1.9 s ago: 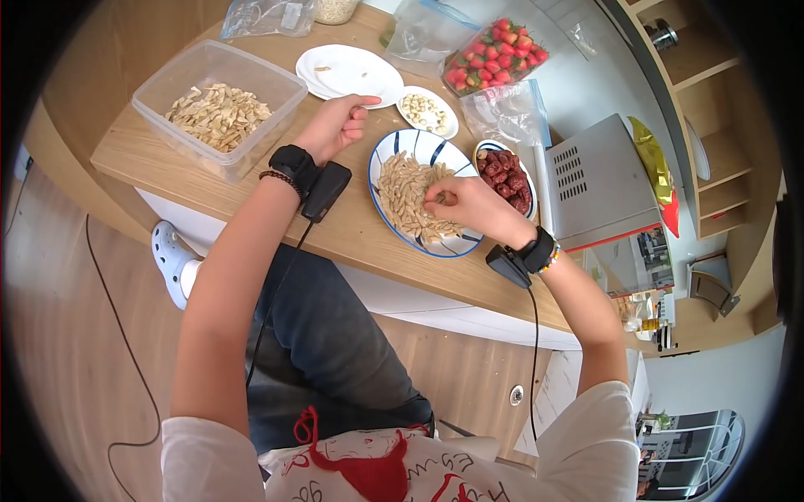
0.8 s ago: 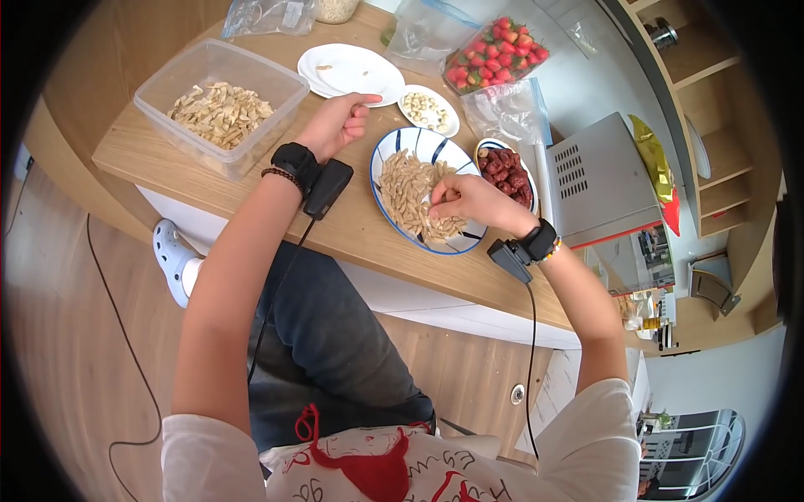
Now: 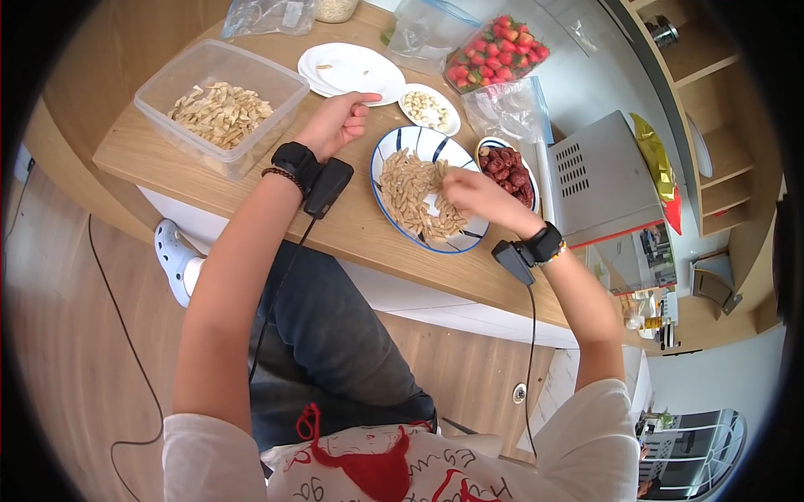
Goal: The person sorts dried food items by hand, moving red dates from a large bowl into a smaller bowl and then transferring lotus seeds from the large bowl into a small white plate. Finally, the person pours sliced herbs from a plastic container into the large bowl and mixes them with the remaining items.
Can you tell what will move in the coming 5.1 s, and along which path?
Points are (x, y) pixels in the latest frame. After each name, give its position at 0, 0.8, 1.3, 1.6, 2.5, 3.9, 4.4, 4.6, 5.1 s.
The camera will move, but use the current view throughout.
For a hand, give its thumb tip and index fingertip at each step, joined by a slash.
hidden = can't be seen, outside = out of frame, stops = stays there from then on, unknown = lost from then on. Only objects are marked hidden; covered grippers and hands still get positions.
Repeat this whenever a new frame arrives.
right hand: (448, 193)/(452, 200) (427, 209)/(432, 210) (434, 211)/(438, 202) (439, 213)/(441, 205) (460, 187)/(465, 193) (436, 207)/(439, 206) (456, 162)/(452, 173) (435, 179)/(436, 177) (439, 181)/(445, 186)

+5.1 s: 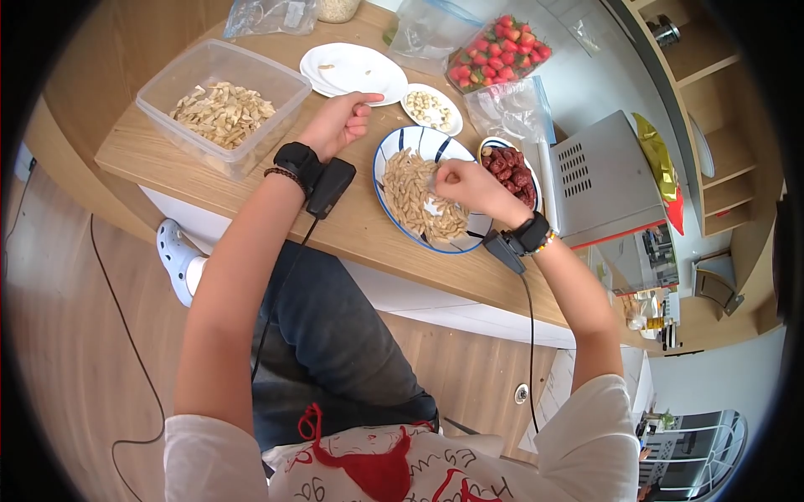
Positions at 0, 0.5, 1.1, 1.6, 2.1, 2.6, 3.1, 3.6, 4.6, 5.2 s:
right hand: (441, 181)/(447, 186) (472, 154)/(463, 159) (446, 164)/(448, 162) (443, 171)/(447, 166) (433, 175)/(439, 174) (492, 147)/(483, 152) (467, 187)/(465, 176) (452, 185)/(456, 178) (447, 175)/(455, 169) (446, 173)/(453, 169)

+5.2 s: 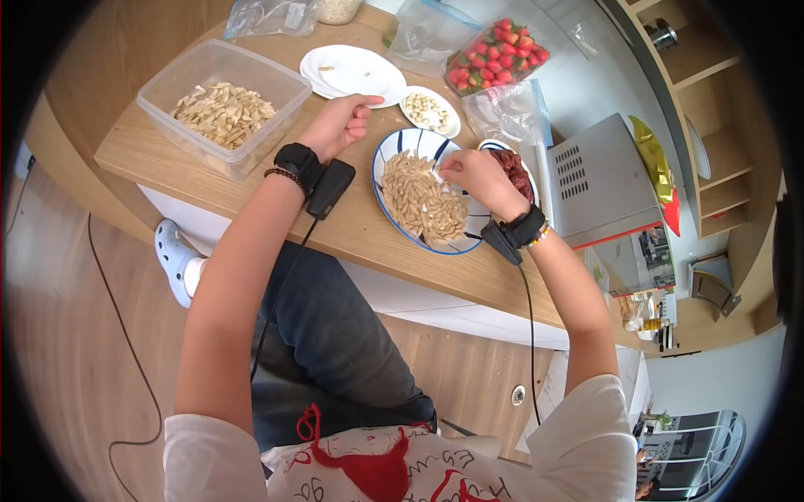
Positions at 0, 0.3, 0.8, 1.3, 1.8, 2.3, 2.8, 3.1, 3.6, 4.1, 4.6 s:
right hand: (444, 175)/(451, 171) (455, 161)/(456, 164) (455, 150)/(445, 157) (427, 179)/(437, 174) (427, 185)/(432, 185) (474, 148)/(467, 149) (456, 176)/(458, 175) (449, 179)/(452, 176) (438, 191)/(442, 190) (492, 139)/(488, 152) (458, 131)/(470, 157)

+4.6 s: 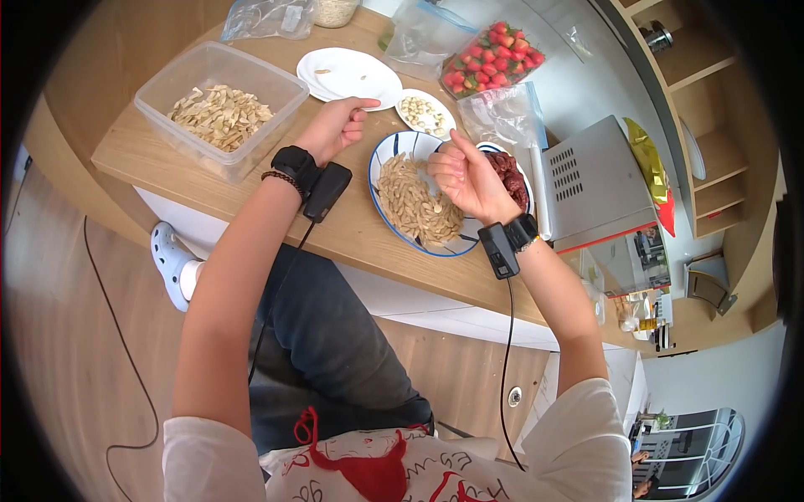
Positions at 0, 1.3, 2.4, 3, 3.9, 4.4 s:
right hand: (453, 134)/(465, 160) (401, 177)/(406, 175) (457, 153)/(452, 162) (414, 186)/(416, 178) (325, 32)/(295, 57) (343, 6)/(309, 41)

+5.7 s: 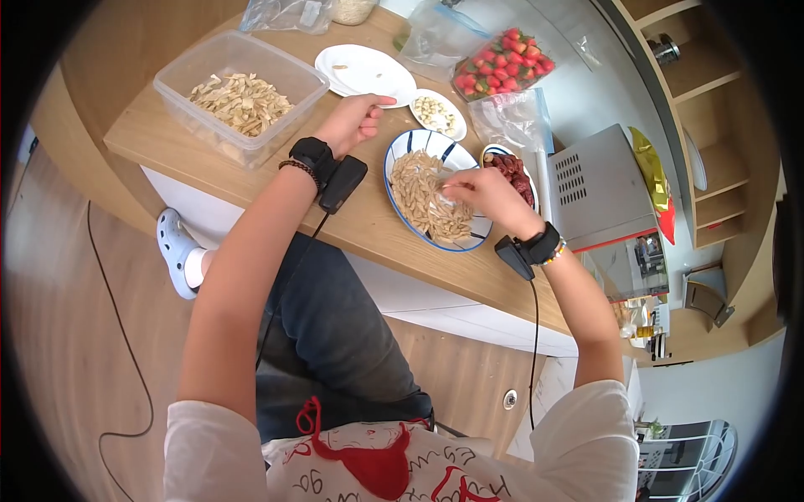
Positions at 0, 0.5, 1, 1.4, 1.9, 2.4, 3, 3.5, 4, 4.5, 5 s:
right hand: (450, 194)/(449, 191) (477, 194)/(471, 185) (470, 200)/(459, 184) (467, 197)/(464, 186) (517, 164)/(510, 157) (453, 197)/(456, 195) (447, 200)/(451, 199) (494, 135)/(501, 148) (515, 147)/(519, 176) (528, 156)/(521, 186) (521, 156)/(515, 185)

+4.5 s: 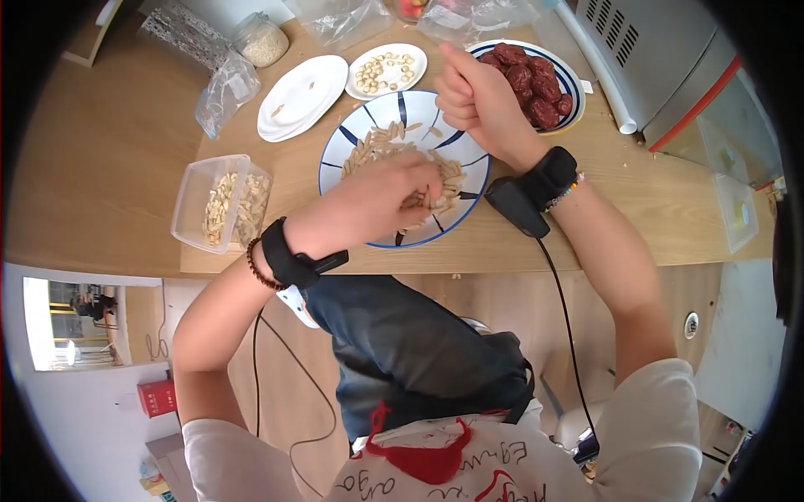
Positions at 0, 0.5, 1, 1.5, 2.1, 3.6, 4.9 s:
left hand: (423, 212)/(434, 196) (401, 186)/(408, 168) (373, 94)/(374, 81) (379, 102)/(392, 82) (409, 196)/(412, 174) (402, 198)/(403, 180) (397, 195)/(399, 184)
right hand: (447, 48)/(477, 92) (437, 58)/(467, 99) (406, 89)/(417, 127) (416, 82)/(429, 123) (416, 84)/(426, 124) (416, 95)/(439, 118) (416, 97)/(447, 121)

